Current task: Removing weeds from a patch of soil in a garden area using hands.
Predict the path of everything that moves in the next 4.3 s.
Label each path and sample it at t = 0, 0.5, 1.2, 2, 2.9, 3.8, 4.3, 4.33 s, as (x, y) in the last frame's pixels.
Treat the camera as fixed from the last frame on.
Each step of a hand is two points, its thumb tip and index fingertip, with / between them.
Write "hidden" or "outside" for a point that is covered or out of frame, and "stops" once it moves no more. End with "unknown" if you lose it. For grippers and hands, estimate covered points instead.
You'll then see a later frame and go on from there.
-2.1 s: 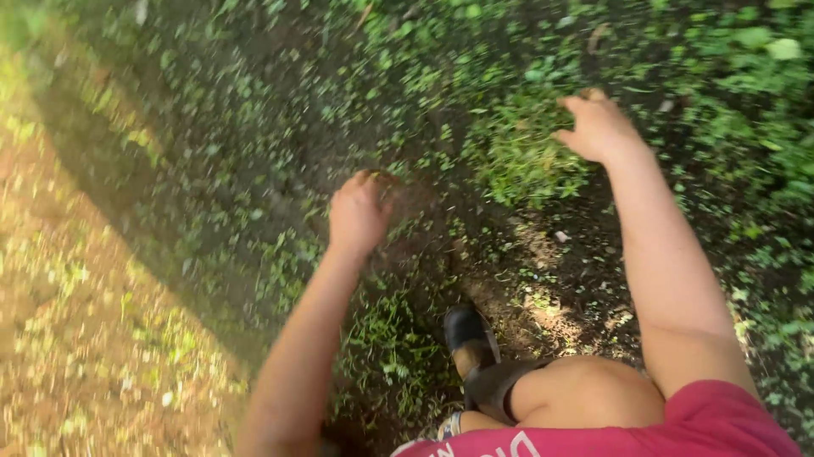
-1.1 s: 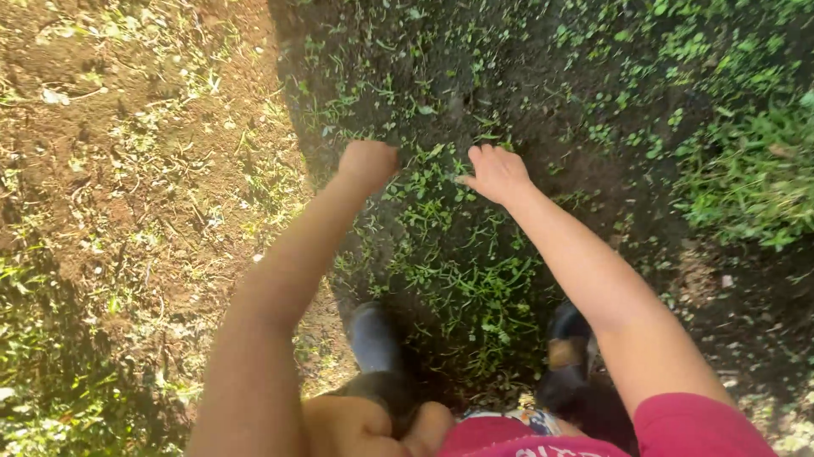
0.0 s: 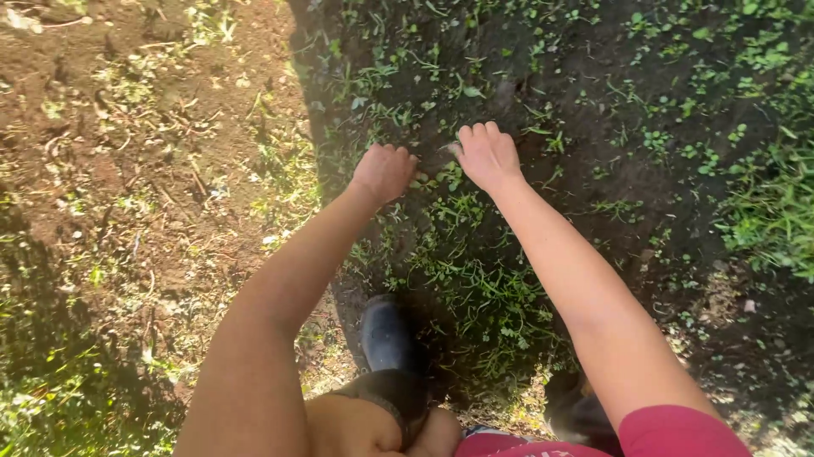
small bunch of green weeds: hidden hidden (448, 197) (497, 158) (514, 152) outside outside outside
left hand: (415, 175)/(404, 172) (415, 174)/(405, 171) (438, 189)/(416, 168) (415, 120)/(397, 116) (465, 165)/(450, 170) (707, 300)/(662, 275) outside outside
right hand: (454, 152)/(468, 140) (486, 122)/(488, 135) (469, 199)/(467, 199) (510, 158)/(509, 157) (519, 160)/(530, 150) outside outside outside

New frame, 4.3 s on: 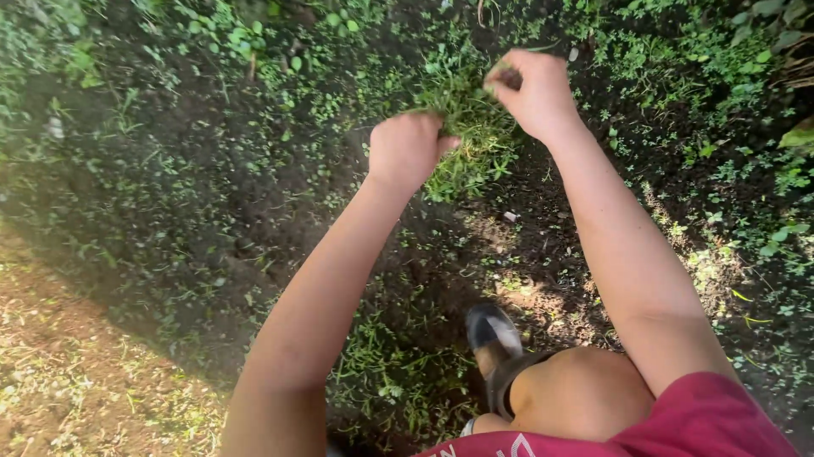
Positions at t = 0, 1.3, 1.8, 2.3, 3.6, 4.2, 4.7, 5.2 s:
small bunch of green weeds: (500, 80) (456, 102) hidden hidden hidden hidden hidden hidden
left hand: (461, 141)/(432, 136) (430, 101)/(427, 97) (269, 226)/(256, 228) (134, 416)/(124, 411) (182, 425)/(192, 423) (227, 402)/(219, 405) (197, 428)/(204, 428) (242, 420)/(243, 431)
right hand: (487, 89)/(489, 81) (467, 104)/(464, 92) (442, 143)/(440, 120) (343, 253)/(326, 239) (243, 383)/(238, 380) (201, 361)/(200, 360) (223, 398)/(222, 375) (220, 341)/(224, 339)

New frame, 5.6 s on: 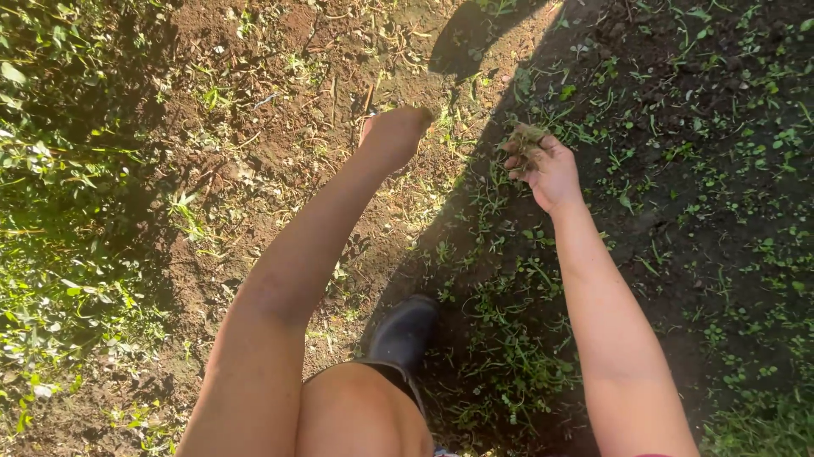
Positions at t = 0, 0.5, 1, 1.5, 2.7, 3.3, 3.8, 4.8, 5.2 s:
clump of weeds with muddy roots: (525, 145) (558, 165) (544, 165) hidden (590, 162) (562, 158) hidden hidden hidden
left hand: (430, 127)/(425, 128) (445, 139)/(433, 126) (445, 162)/(437, 147) (427, 175)/(419, 171) (487, 121)/(459, 106) (453, 158)/(436, 159) (416, 203)/(417, 192) (464, 195)/(455, 179) (491, 222)/(482, 206)
right hand: (530, 142)/(521, 130) (566, 148)/(555, 156) (539, 162)/(535, 163) (463, 191)/(472, 187) (602, 147)/(587, 151) (550, 167)/(554, 174) (508, 191)/(512, 189) (490, 268)/(513, 253) (543, 231)/(544, 230)

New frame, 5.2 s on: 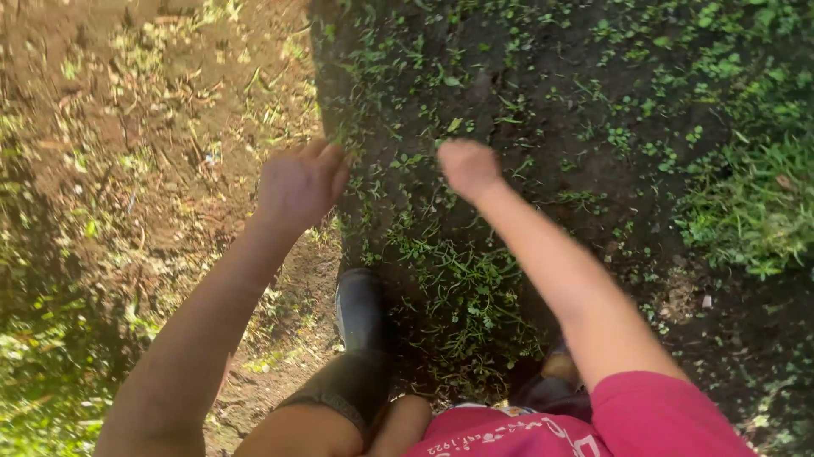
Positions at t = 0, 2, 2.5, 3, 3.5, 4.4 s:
handful of grassy weeds with soil: hidden hidden hidden hidden (541, 191) (508, 214)
right hand: (451, 161)/(452, 159) outside (556, 201)/(582, 181) (517, 205)/(527, 202) (530, 201)/(542, 191) (498, 233)/(512, 214)

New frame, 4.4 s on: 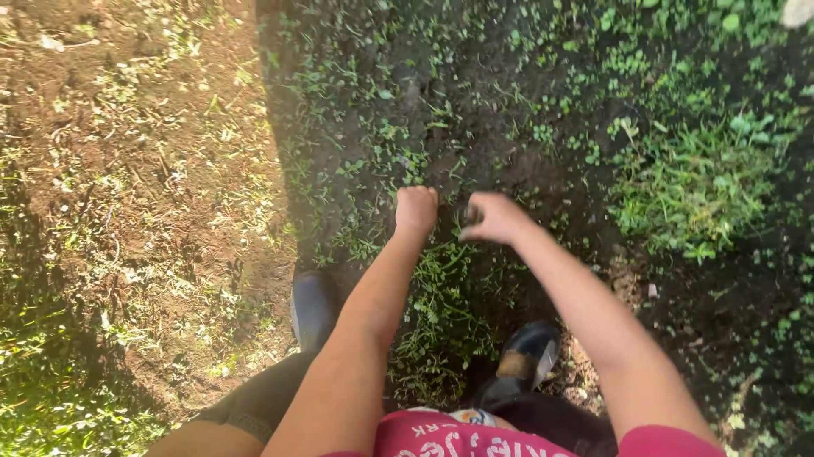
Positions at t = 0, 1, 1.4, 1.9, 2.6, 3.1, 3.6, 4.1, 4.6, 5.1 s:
handful of grassy weeds with soil: (471, 215) (477, 150) (423, 108) (448, 57) (358, 105) (399, 58) (398, 71) (392, 91) (402, 80) (396, 30)
left hand: (436, 203)/(426, 198) (339, 155)/(334, 155) (396, 198)/(375, 179) (372, 190)/(364, 191) (315, 144)/(304, 144) (290, 107)/(270, 108) (285, 100)/(282, 102) (364, 138)/(357, 131) (352, 111)/(334, 108) (354, 84)/(326, 78)
right hand: (462, 234)/(475, 214) (474, 142)/(466, 139) (414, 112)/(434, 109) (447, 66)/(450, 76) (356, 107)/(368, 101) (398, 49)/(393, 57) (386, 68)/(400, 76) (388, 91)/(400, 95) (385, 84)/(413, 84) (390, 46)/(411, 33)

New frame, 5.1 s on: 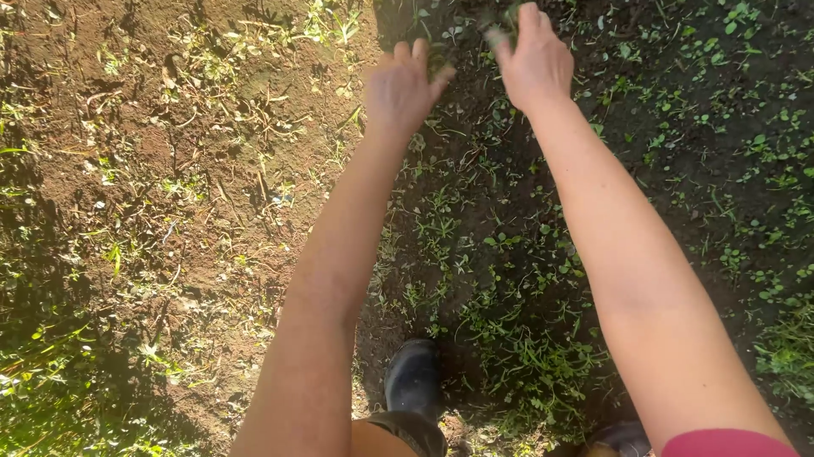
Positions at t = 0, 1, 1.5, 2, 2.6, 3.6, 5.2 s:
handful of grassy weeds with soil: (507, 22) (498, 119) (535, 131) (572, 157) (695, 257) outside hidden
left hand: (446, 71)/(413, 58) (344, 71)/(339, 58) unknown
right hand: (496, 38)/(522, 28) (492, 99)/(496, 116) (533, 108)/(530, 126) (573, 129)/(567, 147) (642, 212)/(617, 209) outside unknown

